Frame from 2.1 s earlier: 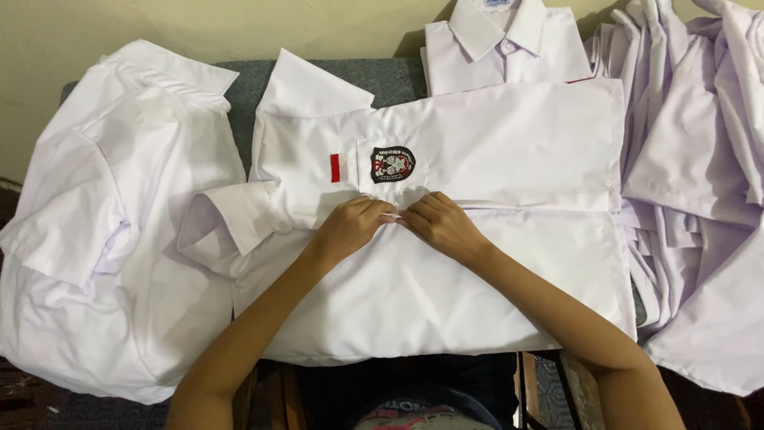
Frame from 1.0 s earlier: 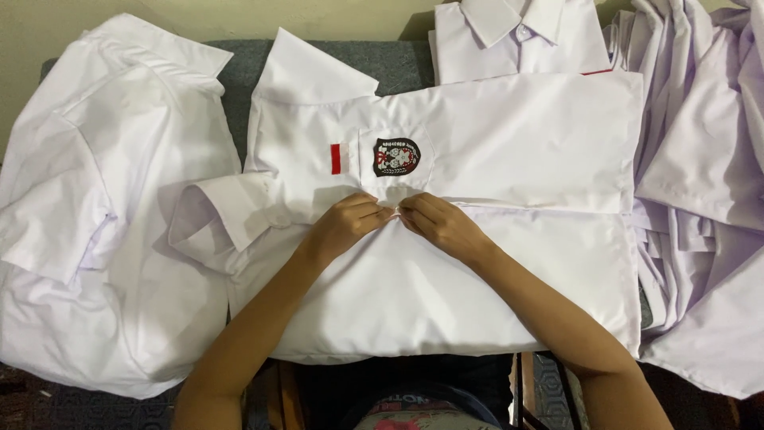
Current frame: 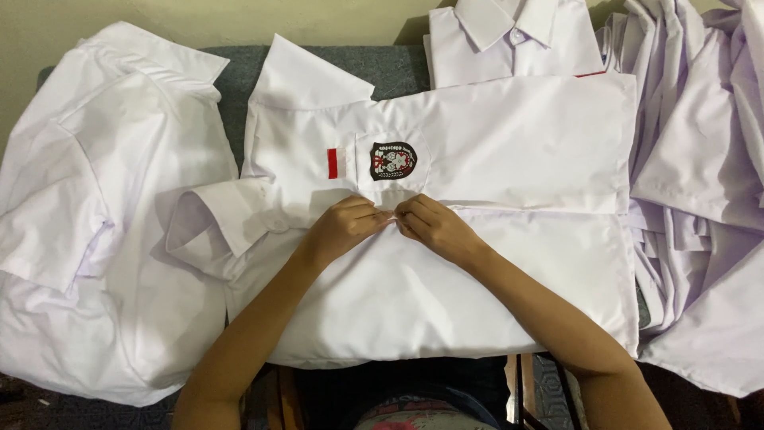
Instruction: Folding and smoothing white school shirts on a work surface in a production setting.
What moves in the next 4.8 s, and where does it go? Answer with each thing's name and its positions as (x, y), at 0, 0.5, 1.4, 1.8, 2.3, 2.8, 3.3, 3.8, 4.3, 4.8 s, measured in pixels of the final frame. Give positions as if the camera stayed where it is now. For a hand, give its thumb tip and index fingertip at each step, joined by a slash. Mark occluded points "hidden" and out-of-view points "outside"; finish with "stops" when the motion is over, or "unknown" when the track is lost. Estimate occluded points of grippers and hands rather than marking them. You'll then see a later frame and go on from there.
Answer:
left hand: (388, 220)/(390, 216) (389, 220)/(389, 218) (390, 220)/(391, 217) (392, 227)/(390, 218) (387, 221)/(389, 218) (376, 219)/(390, 189) (339, 224)/(342, 190) (318, 239)/(330, 222) stops
right hand: (397, 215)/(405, 221) (397, 214)/(407, 222) (399, 219)/(406, 220) (396, 223)/(404, 223) (400, 223)/(405, 223) (434, 241)/(426, 227) (556, 218)/(546, 203) (603, 192)/(628, 190) (603, 184)/(624, 193) (599, 229)/(632, 190)

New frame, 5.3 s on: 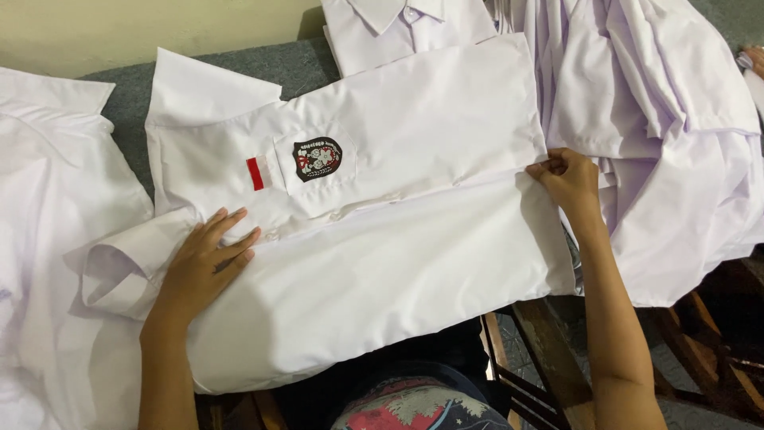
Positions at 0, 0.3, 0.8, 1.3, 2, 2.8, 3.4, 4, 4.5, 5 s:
left hand: (252, 254)/(261, 237) (261, 242)/(266, 232) (382, 208)/(382, 198) (375, 197)/(380, 198) (371, 189)/(370, 199) (380, 192)/(372, 203) (380, 204)/(384, 195) (385, 209)/(379, 201) (382, 203)/(377, 200) (381, 203)/(369, 212)
right hand: (528, 168)/(542, 157) (520, 161)/(534, 142) (390, 210)/(391, 207) (391, 204)/(395, 201) (391, 206)/(393, 203) (391, 201)/(395, 203) (391, 200)/(397, 201) (390, 202)/(392, 199) (389, 199)/(394, 201) (393, 200)/(396, 203)

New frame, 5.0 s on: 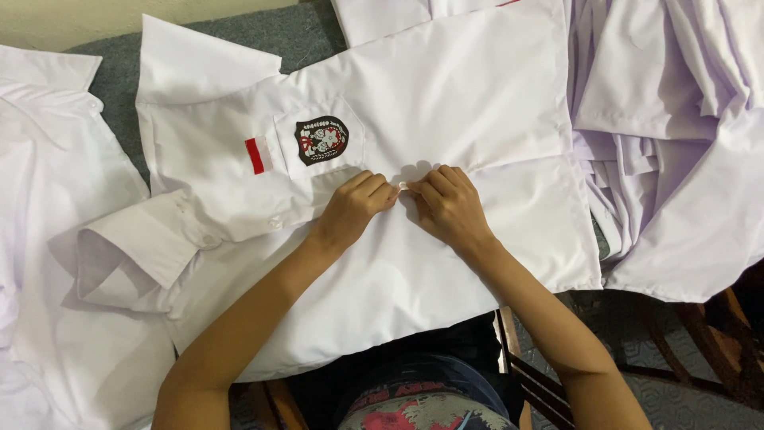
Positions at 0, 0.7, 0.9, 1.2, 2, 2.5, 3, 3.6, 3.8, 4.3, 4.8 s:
left hand: (396, 189)/(383, 199) (398, 192)/(387, 193) (396, 193)/(386, 190) (394, 192)/(385, 192) (387, 191)/(396, 162) (382, 193)/(390, 159) (381, 193)/(389, 159) (412, 188)/(418, 171) (470, 175)/(467, 160) (465, 157)/(465, 155) (464, 157)/(464, 158)
right hand: (409, 186)/(413, 190) (408, 192)/(408, 194) (400, 191)/(404, 194) (401, 191)/(404, 191) (548, 155)/(534, 140) (553, 135)/(547, 132) (552, 151)/(570, 156) (527, 169)/(529, 157) (483, 177)/(481, 172) (476, 173)/(479, 171) (478, 168)/(484, 166)

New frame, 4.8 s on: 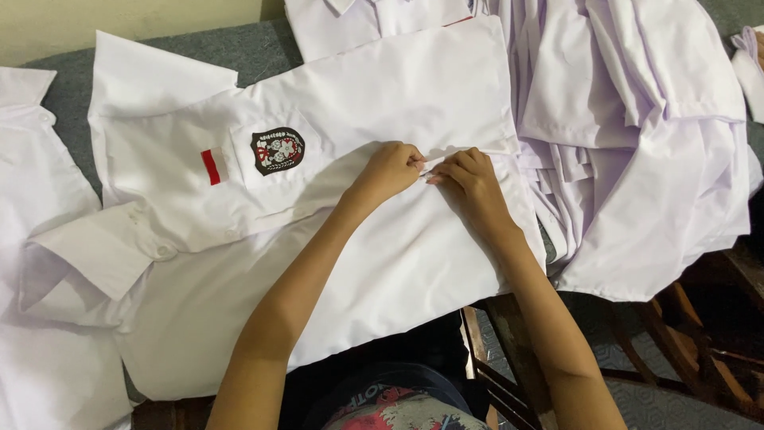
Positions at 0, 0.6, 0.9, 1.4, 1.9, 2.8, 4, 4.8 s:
left hand: (417, 168)/(420, 169) (411, 172)/(418, 176) (414, 168)/(420, 173) (423, 176)/(425, 170) (423, 178)/(424, 171) (423, 181)/(422, 185) (420, 181)/(423, 182) (136, 337)/(116, 337)
right hand: (428, 177)/(434, 176) (428, 176)/(433, 174) (427, 176)/(432, 174) (427, 176)/(434, 176) (426, 175)/(437, 173) (439, 171)/(435, 174) (440, 181)/(440, 182) (518, 165)/(530, 171)

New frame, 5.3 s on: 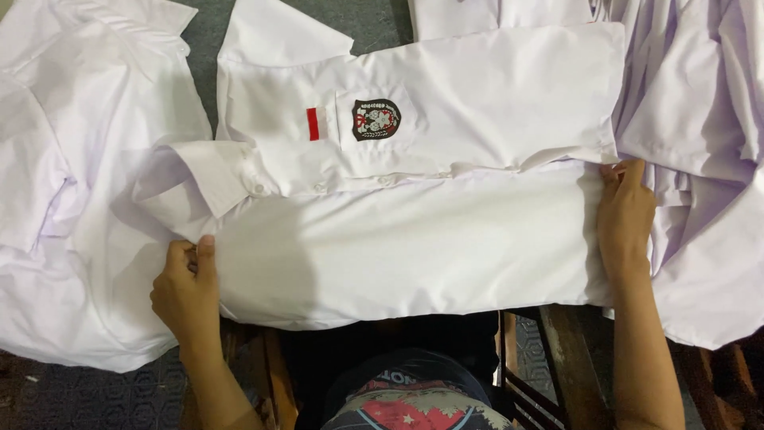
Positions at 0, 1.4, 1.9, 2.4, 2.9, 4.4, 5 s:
white school shirt with crest and red flag patch: (403, 179) (402, 182) (402, 182) (402, 182) (402, 182) (379, 201) (396, 206)
left hand: (208, 238)/(200, 258) (290, 250)/(270, 216) (362, 153)/(356, 111) (339, 111)/(332, 78) (315, 128)/(293, 95) (146, 134)/(146, 120) (283, 62)/(274, 37)
right hand: (613, 171)/(616, 173) (579, 229)/(579, 196) (409, 149)/(396, 124) (475, 79)/(477, 44) (614, 68)/(628, 35) (523, 122)/(518, 99) (541, 272)/(527, 248)

